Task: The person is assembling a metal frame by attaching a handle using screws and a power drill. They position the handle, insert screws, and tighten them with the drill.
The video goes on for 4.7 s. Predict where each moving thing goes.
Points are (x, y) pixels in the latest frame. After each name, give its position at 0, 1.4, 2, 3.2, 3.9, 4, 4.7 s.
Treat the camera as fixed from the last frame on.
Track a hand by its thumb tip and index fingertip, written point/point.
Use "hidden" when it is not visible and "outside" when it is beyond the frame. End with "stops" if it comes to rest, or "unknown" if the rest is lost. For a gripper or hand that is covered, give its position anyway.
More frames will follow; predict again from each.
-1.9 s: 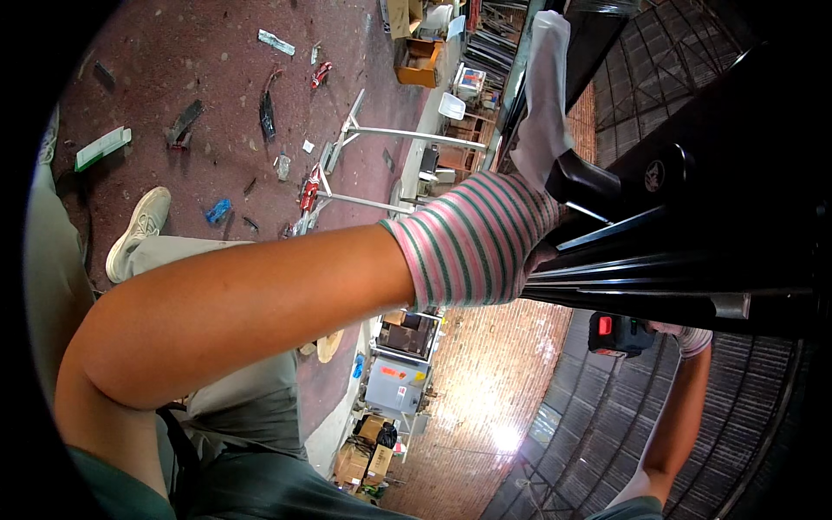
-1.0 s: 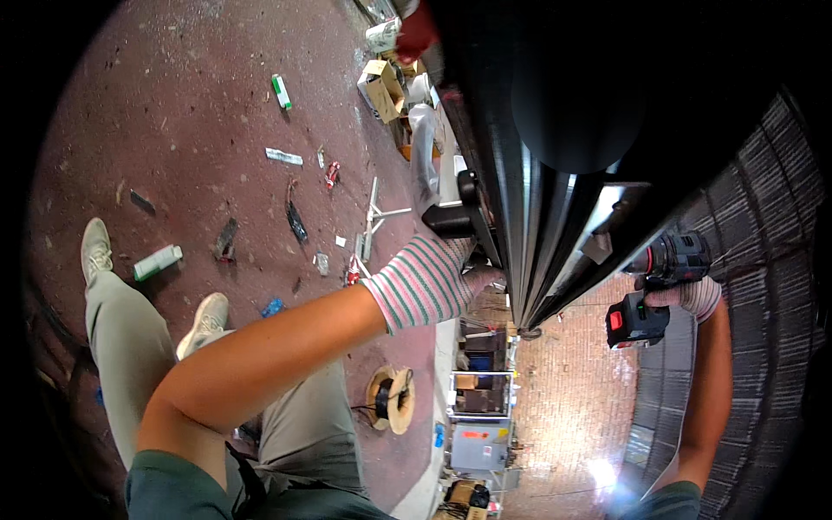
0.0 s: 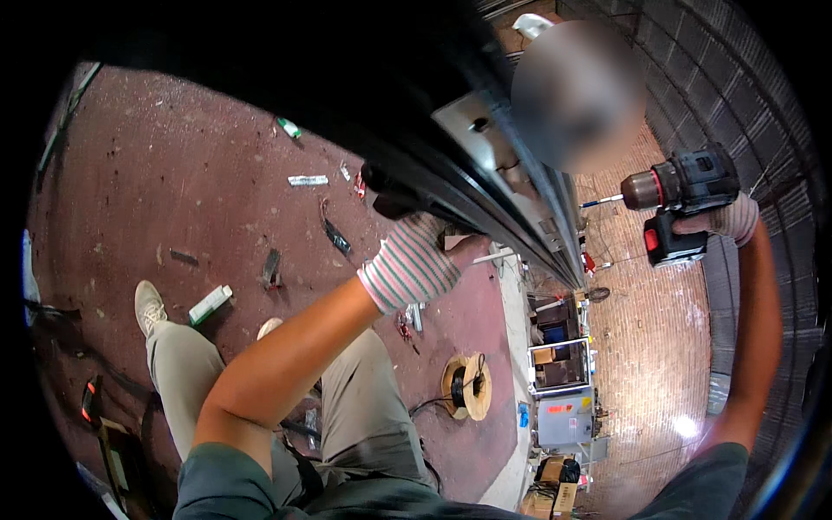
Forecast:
cordless power drill: (682, 198) (628, 345) (386, 365) hidden hidden hidden (255, 310)
black door handle with backplate: (394, 199) (362, 210) (374, 240) (277, 374) (256, 495) (208, 470) (135, 425)
left hand: (478, 247)/(487, 219) (455, 240)/(456, 210) (413, 270)/(403, 241) (341, 383)/(318, 354) (325, 477)/(290, 443) (283, 463)/(246, 426) (170, 417)/(148, 389)
right hand: (678, 234)/(668, 184) (592, 374)/(608, 332) (374, 376)/(378, 357) (314, 362)/(313, 363) (343, 331)/(344, 308) (338, 328)/(339, 305) (310, 320)/(304, 327)

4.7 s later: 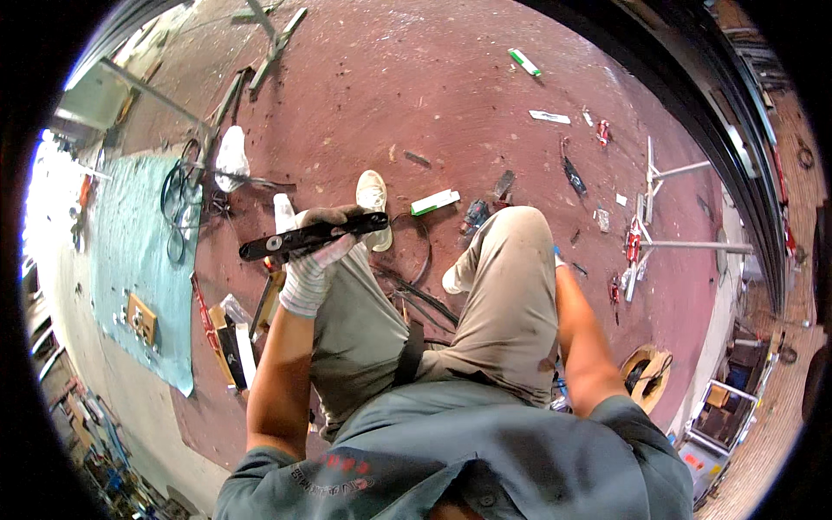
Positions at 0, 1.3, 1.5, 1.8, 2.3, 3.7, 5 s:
black door handle with backplate: (312, 237) (278, 216) (289, 217) (294, 212) (289, 216) (263, 215) (292, 227)
left hand: (349, 240)/(341, 215) (302, 219)/(299, 213) (300, 221)/(301, 212) (321, 221)/(318, 209) (323, 226)/(320, 215) (294, 274)/(296, 261) (325, 232)/(328, 234)
right hand: (527, 237)/(519, 244) (812, 260)/(815, 253) (812, 284)/(808, 274) (803, 260)/(813, 250) (575, 237)/(580, 217) (420, 150)/(420, 135) (400, 255)/(403, 249)

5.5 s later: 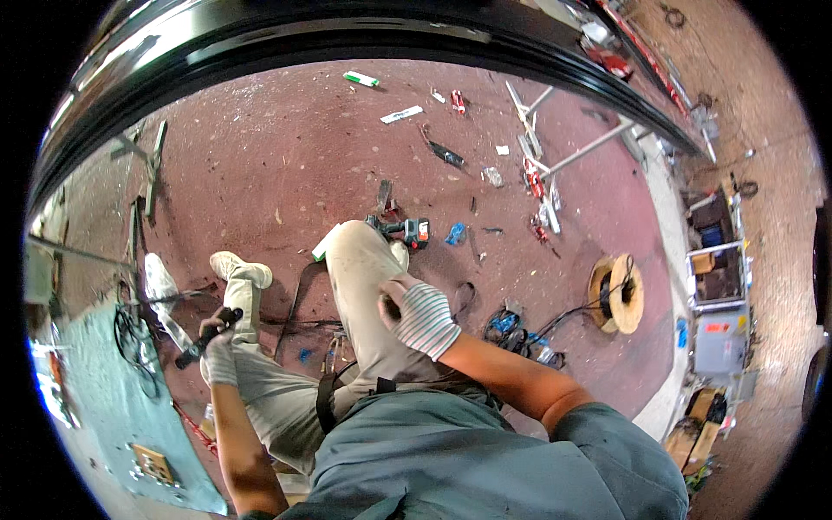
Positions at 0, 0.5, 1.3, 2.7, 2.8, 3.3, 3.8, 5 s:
black door handle with backplate: (205, 338) (228, 367) (285, 347) (320, 311) (309, 323) (299, 344) (353, 337) (366, 317)
left hand: (227, 331)/(215, 324) (255, 357)/(244, 349) (323, 346)/(321, 340) (357, 327)/(352, 311) (352, 334)/(346, 318) (337, 356)/(334, 345) (320, 387)/(331, 372) outside
right hand: (381, 300)/(384, 287) (369, 298)/(364, 281) (392, 325)/(388, 309) (369, 320)/(368, 298) (362, 331)/(359, 308) (344, 370)/(336, 342) (394, 347)/(392, 319) outside

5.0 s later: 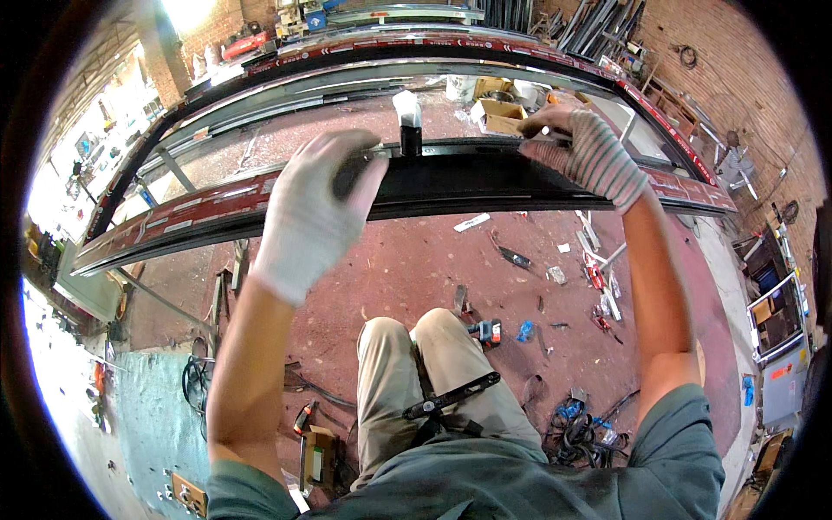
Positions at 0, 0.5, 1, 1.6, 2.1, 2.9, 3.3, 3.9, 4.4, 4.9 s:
black door handle with wrapped lever: (449, 149) (458, 151) (467, 73) (432, 35) (421, 100) (418, 230) (378, 228) (412, 278) (418, 375) (428, 375)
long silver screw: hidden hidden (539, 118) (533, 97) (531, 80) (523, 159) hidden hidden hidden hidden
long silver screw: hidden hidden (424, 118) (353, 107) (353, 170) (369, 274) (362, 278) (392, 280) hidden hidden
left hand: (388, 172)/(371, 154) (452, 129)/(414, 131) (446, 38)/(416, 59) outside/(336, 46) (377, 41)/(348, 97) (404, 197)/(352, 212) (364, 195)/(336, 223) (392, 276)/(379, 277) (423, 378)/(409, 370) (438, 377)/(427, 367)
right hand: (529, 151)/(525, 130) (525, 163)/(516, 137) (575, 95)/(567, 96) (552, 102)/(516, 117) (528, 136)/(512, 92) (533, 137)/(509, 153) (519, 250)/(503, 238) (393, 327)/(384, 326) (443, 383)/(437, 361) (429, 357)/(432, 346)

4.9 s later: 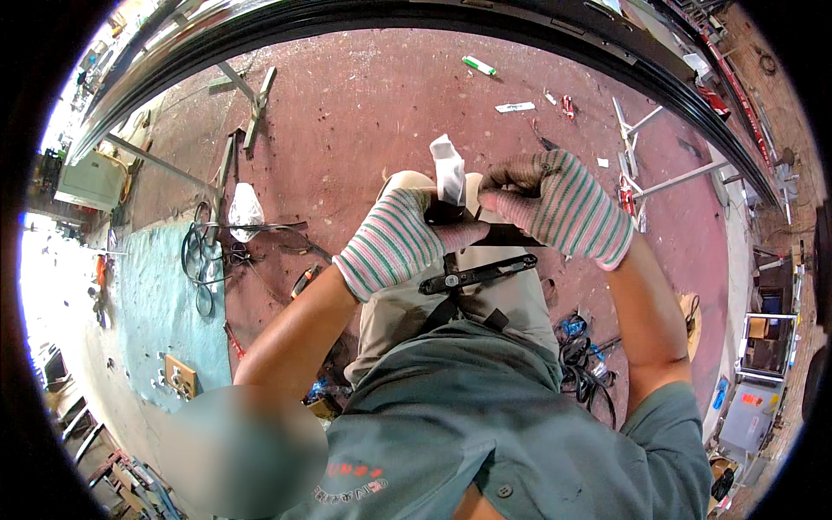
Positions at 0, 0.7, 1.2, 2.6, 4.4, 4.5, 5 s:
black door handle with wrapped lever: (474, 229) (466, 299) (448, 290) stops
long silver screw: hidden hidden (496, 175) (467, 229) (458, 195) (458, 193) (435, 156)
long silver screw: hidden (479, 215) hidden (460, 230) (451, 196) (450, 193) (426, 158)
square metal spindle bar: hidden hidden (512, 243) (506, 255) (498, 238) (499, 236) (514, 322)
left hand: (488, 233)/(471, 221) (445, 294)/(411, 274) (464, 232)/(470, 232) (461, 229)/(466, 225) (459, 193)/(466, 200) (458, 191)/(466, 198) (434, 145)/(448, 162)
right hand: (484, 203)/(485, 193) (494, 188)/(493, 188) (461, 202)/(453, 205) (452, 213)/(449, 216) (455, 162)/(444, 172) (459, 160)/(447, 169) (513, 249)/(496, 253)

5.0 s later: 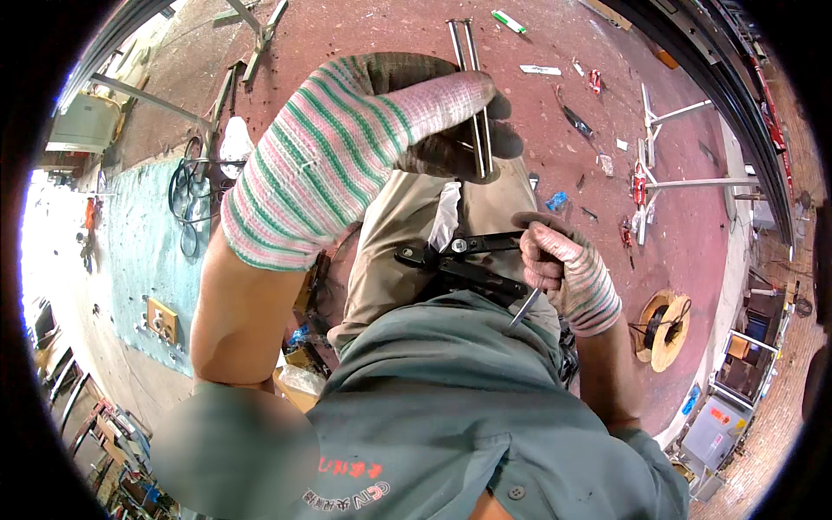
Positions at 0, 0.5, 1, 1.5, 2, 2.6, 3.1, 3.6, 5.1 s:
long silver screw: (480, 96) (488, 87) (473, 85) (465, 82) (466, 87) (473, 78) (495, 114) (479, 133) (530, 166)
long silver screw: (467, 96) (475, 87) (460, 85) (452, 83) (454, 87) (460, 79) (482, 114) (468, 131) (519, 164)
square metal spindle bar: (525, 308) (535, 277) (529, 277) (528, 278) (528, 279) (527, 279) (548, 248) (531, 243) hidden
left hand: (487, 79)/(491, 108) (495, 70)/(497, 98) (479, 67)/(492, 97) (465, 65)/(475, 92) (472, 75)/(486, 93) (473, 68)/(487, 89) (499, 114)/(501, 121) (481, 135)/(481, 143) (531, 180)/(526, 174)
right hand: (538, 225)/(515, 225) (497, 277)/(474, 274) (491, 278)/(468, 277) (490, 279)/(467, 278) (489, 281)/(468, 280) (490, 282)/(466, 278) (514, 260)/(489, 240) (537, 242)/(508, 214) (544, 146)/(524, 135)

